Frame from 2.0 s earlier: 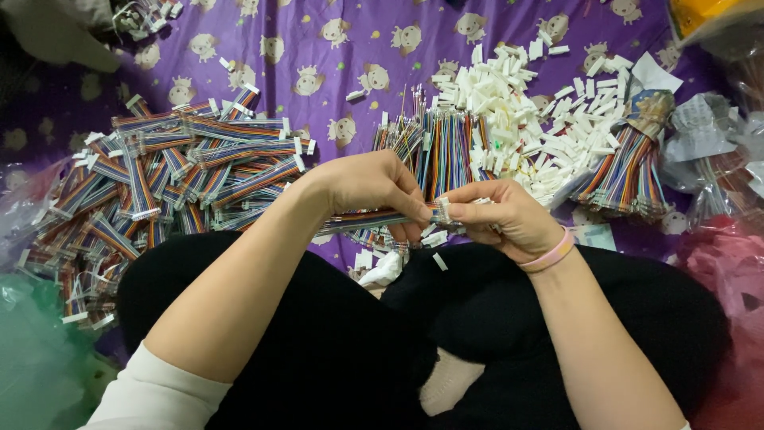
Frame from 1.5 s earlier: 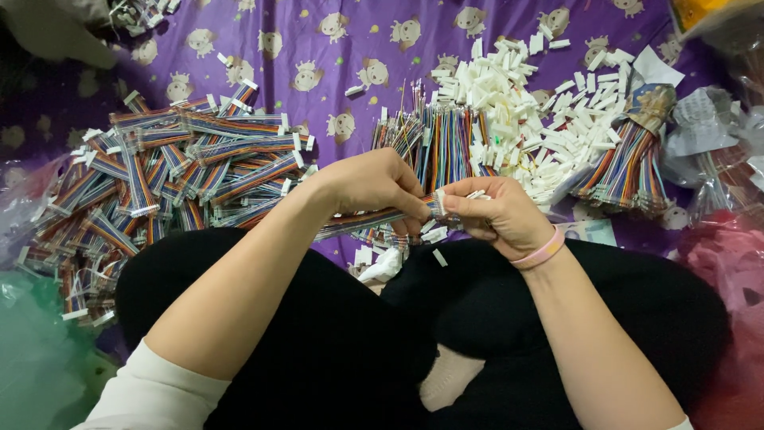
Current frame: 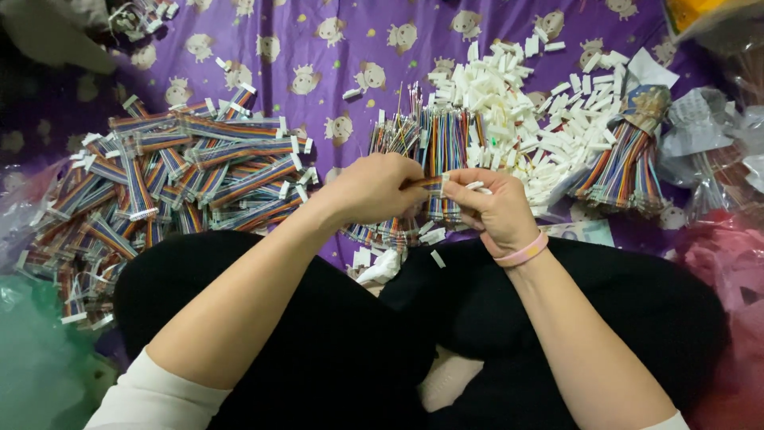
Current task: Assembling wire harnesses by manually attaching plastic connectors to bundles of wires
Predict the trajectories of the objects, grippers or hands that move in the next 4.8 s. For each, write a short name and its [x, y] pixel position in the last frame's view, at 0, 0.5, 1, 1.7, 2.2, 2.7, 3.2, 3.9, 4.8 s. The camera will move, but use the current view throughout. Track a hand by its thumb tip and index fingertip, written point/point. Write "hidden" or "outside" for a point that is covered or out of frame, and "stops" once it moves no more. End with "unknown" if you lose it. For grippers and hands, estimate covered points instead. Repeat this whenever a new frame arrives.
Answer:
rainbow ribbon wire bundle: [372, 196] [369, 193] [377, 174] [263, 164] stops
rainbow ribbon wire bundle: hidden hidden hidden hidden [450, 159] [450, 131] [447, 139] [422, 163] [419, 227]
white plastic connector: [444, 183] [444, 183] [387, 164] [303, 137] stops
handful of white plastic connectors: [477, 188] [474, 186] [483, 201] hidden hidden [475, 194] [476, 197] [457, 215] [491, 172]
left hand: [422, 193]/[416, 205] [425, 193]/[419, 204] [438, 185]/[435, 186] [414, 207]/[410, 206] [452, 176]/[450, 183] [458, 177]/[468, 183] [459, 176]/[463, 182] [422, 123]/[433, 128] [458, 196]/[459, 199]
right hand: [443, 185]/[445, 179] [443, 184]/[445, 180] [453, 179]/[454, 177] [437, 206]/[446, 215] [443, 194]/[450, 205] [444, 203]/[460, 212] [444, 209]/[457, 215] [426, 231]/[452, 239] [459, 169]/[456, 169]

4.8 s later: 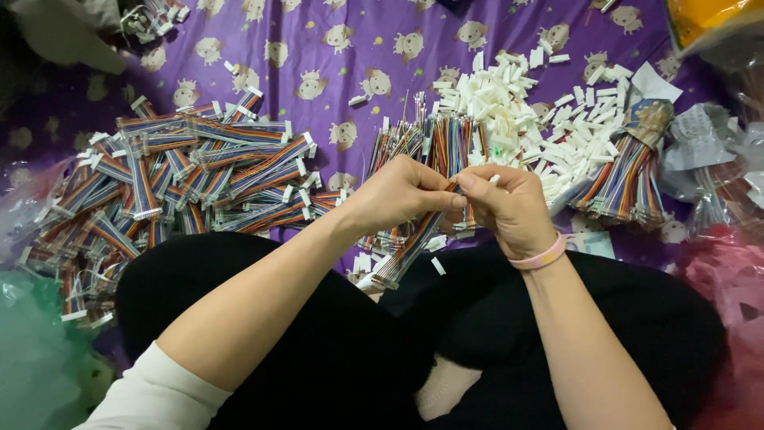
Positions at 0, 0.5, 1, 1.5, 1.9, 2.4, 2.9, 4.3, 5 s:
rainbow ribbon wire bundle: [420, 233] [426, 239] [426, 244] [417, 237] [421, 238] [419, 236] [414, 231] [408, 215] [403, 216]
handful of white plastic connectors: [493, 180] hidden hidden hidden [487, 226] [487, 225] [487, 225] [490, 206] [495, 222]
right hand: [462, 176]/[458, 177] [468, 173]/[463, 181] [468, 176]/[458, 184] [459, 174]/[456, 186] [465, 169]/[465, 194] [462, 168]/[465, 204] [466, 169]/[449, 177] [501, 164]/[451, 160] [467, 199]/[456, 183]

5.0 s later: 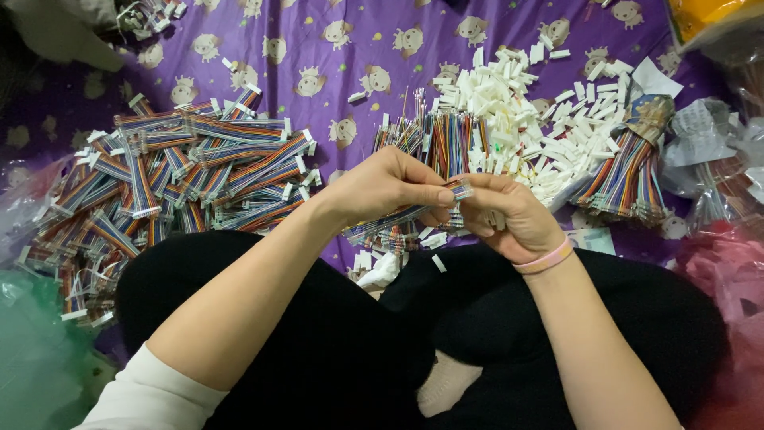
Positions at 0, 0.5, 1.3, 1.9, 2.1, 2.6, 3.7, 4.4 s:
rainbow ribbon wire bundle: [403, 213] [381, 219] [381, 219] [375, 219] [375, 220] [375, 224] [408, 233] [409, 230]
white plastic connector: hidden [451, 207] [452, 206] [445, 209] [446, 212] [445, 205] [465, 202] [466, 196]
handful of white plastic connectors: [495, 219] [494, 226] [496, 227] [494, 231] [493, 233] [490, 230] [483, 226] [481, 227]
left hand: [455, 201]/[454, 205] [431, 221]/[430, 222] [430, 220]/[430, 224] [427, 221]/[424, 220] [425, 221]/[423, 222] [428, 225]/[425, 228] [451, 208]/[447, 211] [460, 199]/[457, 204]
right hand: [468, 195]/[457, 179] [458, 209]/[445, 197] [456, 211]/[444, 194] [448, 211]/[437, 198] [449, 216]/[437, 202] [451, 211]/[438, 196] [460, 175]/[441, 187] [460, 160]/[444, 175]

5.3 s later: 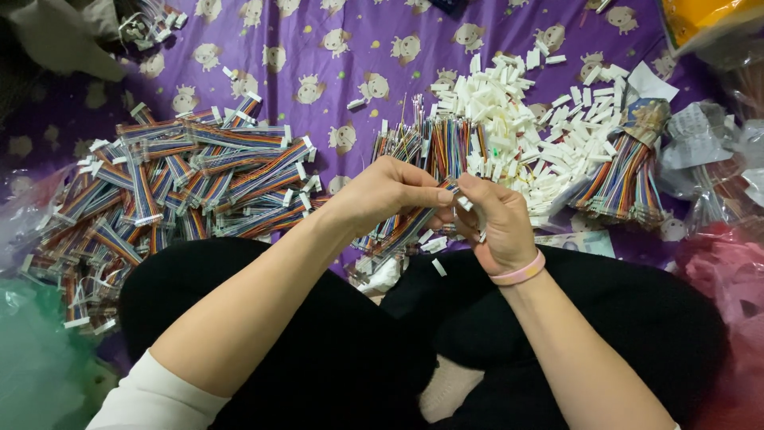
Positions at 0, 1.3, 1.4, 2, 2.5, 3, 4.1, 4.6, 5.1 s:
rainbow ribbon wire bundle: [409, 229] [408, 227] [407, 227] [408, 228] [404, 225] [401, 224] [392, 227] [382, 226] [381, 226]
white plastic connector: [464, 204] [464, 204] [463, 203] [467, 206] [465, 208] [460, 201] [448, 197] [455, 205] [453, 205]
handful of white plastic connectors: [480, 231] [479, 226] [479, 225] [478, 226] [477, 228] [477, 223] [491, 206] [498, 229] [498, 230]
left hand: [454, 197]/[452, 200] [452, 195]/[452, 200] [451, 195]/[451, 199] [455, 197]/[454, 201] [452, 202]/[451, 204] [450, 196]/[450, 198] [448, 214]/[449, 217] [436, 219]/[438, 224] [438, 222]/[438, 226]
right hand: [464, 179]/[456, 192] [465, 179]/[450, 193] [466, 178]/[448, 193] [468, 179]/[443, 193] [467, 180]/[446, 197] [465, 178]/[453, 194] [456, 207]/[448, 193] [464, 211]/[448, 196] [463, 211]/[449, 201]

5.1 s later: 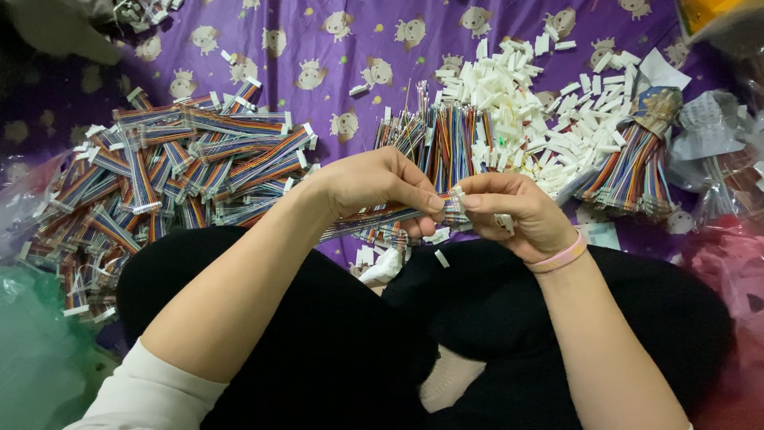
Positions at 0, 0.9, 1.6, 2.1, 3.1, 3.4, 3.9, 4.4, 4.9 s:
rainbow ribbon wire bundle: [384, 216] [382, 216] [380, 216] [380, 216] [375, 202] [374, 194] [378, 190] [253, 128] [256, 127]
white plastic connector: [458, 196] [456, 199] [452, 200] [450, 200] [444, 192] [445, 189] [450, 184] [373, 139] [283, 87]
handful of white plastic connectors: [504, 222] [502, 223] [499, 225] [492, 201] [482, 198] [481, 199] hidden hidden hidden
left hand: [443, 213]/[443, 217] [438, 213]/[437, 216] [436, 214]/[434, 216] [433, 211]/[433, 212] [437, 198]/[429, 217] [436, 196]/[429, 207] [432, 191]/[423, 195] [316, 141]/[307, 118] [438, 176]/[424, 197]
right hand: [468, 202]/[454, 191] [465, 204]/[451, 193] [458, 204]/[447, 193] [451, 202]/[447, 191] [441, 194]/[446, 186] [444, 193]/[448, 187] [445, 187]/[446, 181] [471, 178]/[482, 196] [459, 177]/[461, 184]

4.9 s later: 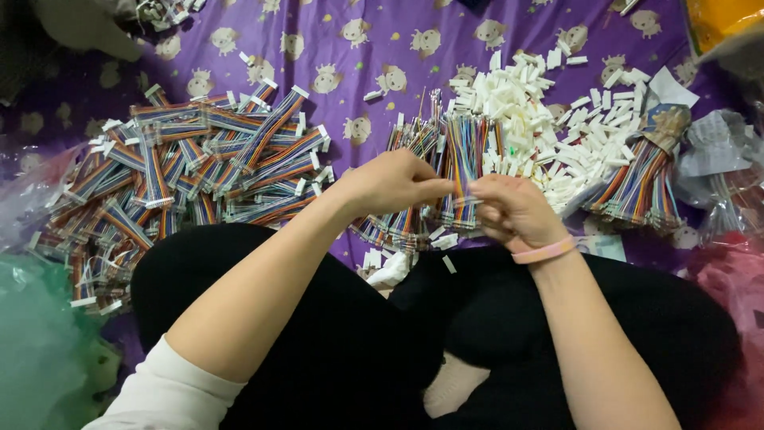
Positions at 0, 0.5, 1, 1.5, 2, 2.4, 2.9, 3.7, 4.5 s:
rainbow ribbon wire bundle: [463, 167] [471, 129] [440, 136] [427, 152] [429, 187] [428, 234] [431, 233] [421, 236] [418, 214]
left hand: [449, 184]/[435, 204] [477, 183]/[478, 205] [469, 147]/[469, 161] [426, 105]/[435, 107] [446, 130]/[450, 144] [470, 206]/[469, 208] [469, 205]/[466, 207] [467, 208]/[465, 214] [470, 187]/[467, 188]
right hand: [469, 186]/[471, 192] [463, 196]/[466, 205] [459, 201]/[465, 212] [436, 214]/[450, 234] [445, 225]/[447, 242] [480, 170]/[476, 188] [480, 173]/[478, 200] [469, 166]/[468, 199] [489, 167]/[479, 197]

